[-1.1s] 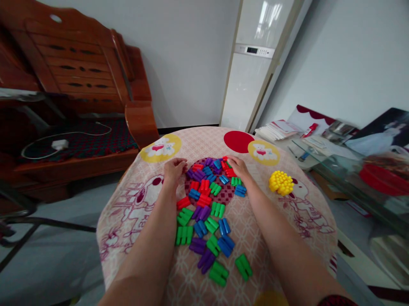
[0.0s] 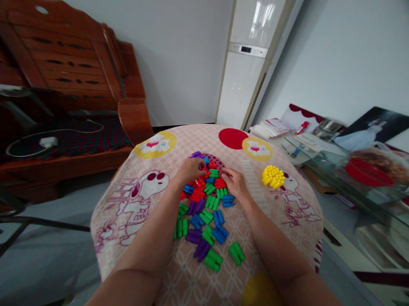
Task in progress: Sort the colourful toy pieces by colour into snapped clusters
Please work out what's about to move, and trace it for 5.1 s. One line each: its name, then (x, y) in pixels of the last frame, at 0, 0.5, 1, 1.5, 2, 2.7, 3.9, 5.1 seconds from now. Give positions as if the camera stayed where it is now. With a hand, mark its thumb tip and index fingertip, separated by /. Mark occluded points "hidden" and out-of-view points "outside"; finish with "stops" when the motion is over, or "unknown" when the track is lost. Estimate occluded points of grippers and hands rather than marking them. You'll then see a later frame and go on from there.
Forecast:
red toy piece: (202, 166) (220, 171) (240, 163) (242, 166) stops
red toy piece: hidden hidden hidden hidden (211, 162) (222, 171) (240, 166) (241, 168)
left hand: (205, 173)/(205, 170) (218, 171)/(217, 169) (212, 165)/(216, 164) (208, 168)/(214, 169) (207, 169)/(211, 169) (217, 172)/(221, 167) (213, 168)/(218, 166) (187, 175)/(188, 175)
right hand: (222, 174)/(218, 170) (221, 174)/(219, 173) (240, 166)/(239, 168) (244, 168)/(243, 169) (247, 165)/(249, 162) (228, 171)/(227, 176) (240, 168)/(240, 170) (211, 186)/(211, 189)

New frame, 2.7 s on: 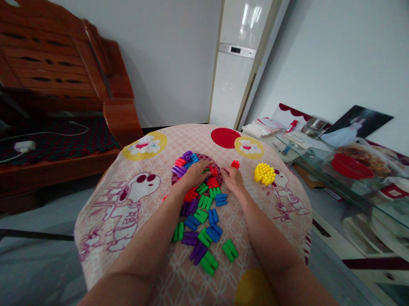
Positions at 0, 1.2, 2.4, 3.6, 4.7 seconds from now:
red toy piece: (214, 171) (232, 165) stops
red toy piece: (180, 162) (180, 162) (181, 162) (222, 164) (231, 169)
left hand: (209, 172)/(214, 166) (205, 167)/(210, 166) (179, 176)/(180, 176) (202, 164)/(202, 161) (181, 161)/(182, 156)
right hand: (221, 170)/(219, 175) (232, 167)/(232, 169) (204, 186)/(204, 188) (223, 167)/(223, 169) (240, 162)/(237, 165)

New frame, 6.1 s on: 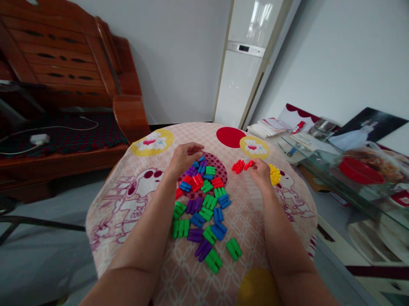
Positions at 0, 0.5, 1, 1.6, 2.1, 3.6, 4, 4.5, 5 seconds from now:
red toy piece: (217, 183) (217, 183) (217, 182) (238, 177) (242, 172) stops
left hand: (204, 154)/(204, 149) (202, 161)/(203, 157) (205, 171)/(209, 169) (206, 168)/(208, 166) (203, 167)/(206, 164) (191, 178)/(199, 178) (188, 178)/(196, 178) (198, 184)/(201, 177) (199, 179)/(205, 171)
right hand: (247, 167)/(248, 163) (246, 171)/(242, 166) (218, 180)/(216, 178) (241, 178)/(238, 178) (247, 174)/(246, 174) (206, 190)/(200, 186) (200, 192)/(197, 185) (197, 189)/(205, 184) (204, 178)/(210, 183)

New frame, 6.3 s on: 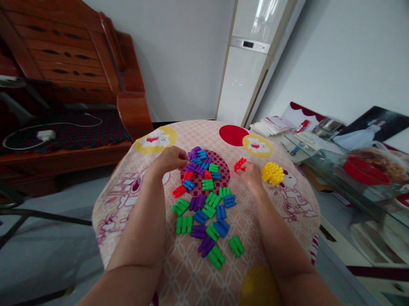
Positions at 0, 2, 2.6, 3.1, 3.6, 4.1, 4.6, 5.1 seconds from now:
red toy piece: (208, 175) (233, 154) (238, 165) hidden hidden hidden hidden hidden
red toy piece: (188, 176) (188, 176) (188, 176) (190, 172) (226, 159) (234, 164) hidden hidden
red toy piece: (179, 191) (179, 191) (179, 191) (179, 191) (179, 191) (179, 191) (182, 189) (206, 170)
left hand: (187, 164)/(187, 165) (232, 156)/(232, 155) (233, 155)/(232, 154) (189, 176)/(187, 174) (225, 163)/(227, 160) unknown

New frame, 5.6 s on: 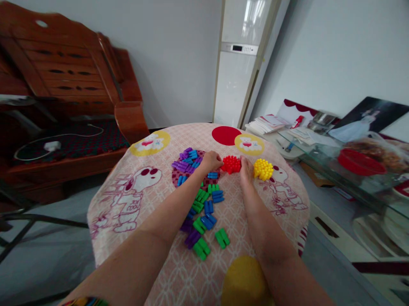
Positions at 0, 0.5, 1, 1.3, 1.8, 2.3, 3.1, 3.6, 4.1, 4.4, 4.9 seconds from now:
blue toy piece: (218, 196) (218, 196) (224, 179) (242, 182) (278, 187) stops
blue toy piece: (213, 176) (213, 176) (213, 176) (213, 176) (213, 176) (213, 176) (213, 176) (213, 176) (213, 176) (215, 176) (235, 187)
blue toy piece: hidden hidden hidden hidden hidden (194, 155) (194, 155) (198, 157) (200, 168) hidden hidden
left hand: (220, 164)/(221, 164) (215, 193)/(220, 190) (220, 178)/(221, 176) (222, 182)/(226, 181) (209, 193)/(216, 195) (184, 159)/(188, 157) (191, 163)/(193, 154) (191, 164)/(199, 154) (198, 171)/(201, 166) (212, 179)/(212, 175) (230, 184)/(225, 184)
right hand: (244, 157)/(237, 160) (243, 158)/(237, 160) (230, 174)/(228, 182) (246, 183)/(245, 187) (278, 188)/(281, 188) (225, 191)/(224, 193) (224, 193)/(223, 196) (224, 192)/(223, 196) (224, 192)/(223, 196) (225, 190)/(224, 184) (234, 186)/(234, 188)

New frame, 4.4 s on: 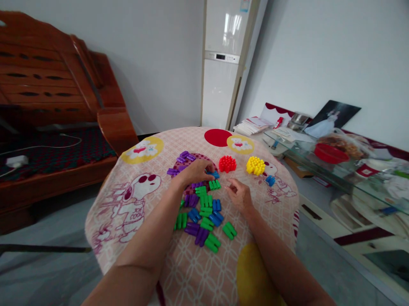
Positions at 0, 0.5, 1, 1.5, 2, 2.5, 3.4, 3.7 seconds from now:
blue toy piece: (214, 175) (234, 183) (267, 181) (268, 182) (269, 183) (269, 184) hidden hidden
blue toy piece: hidden hidden hidden (212, 176) (212, 176) (216, 176) (262, 176) (267, 177)
left hand: (212, 178)/(212, 175) (230, 181)/(225, 182) (221, 175)/(220, 175) (191, 168)/(192, 165) (188, 180)/(189, 176) (216, 171)/(215, 171) (226, 177)/(228, 177) (225, 176)/(226, 175)
right hand: (225, 187)/(224, 182) (234, 182)/(233, 184) (270, 181)/(269, 184) (271, 180)/(271, 185) (256, 179)/(255, 182) (228, 185)/(231, 182) (261, 178)/(261, 179) (266, 181)/(267, 181)

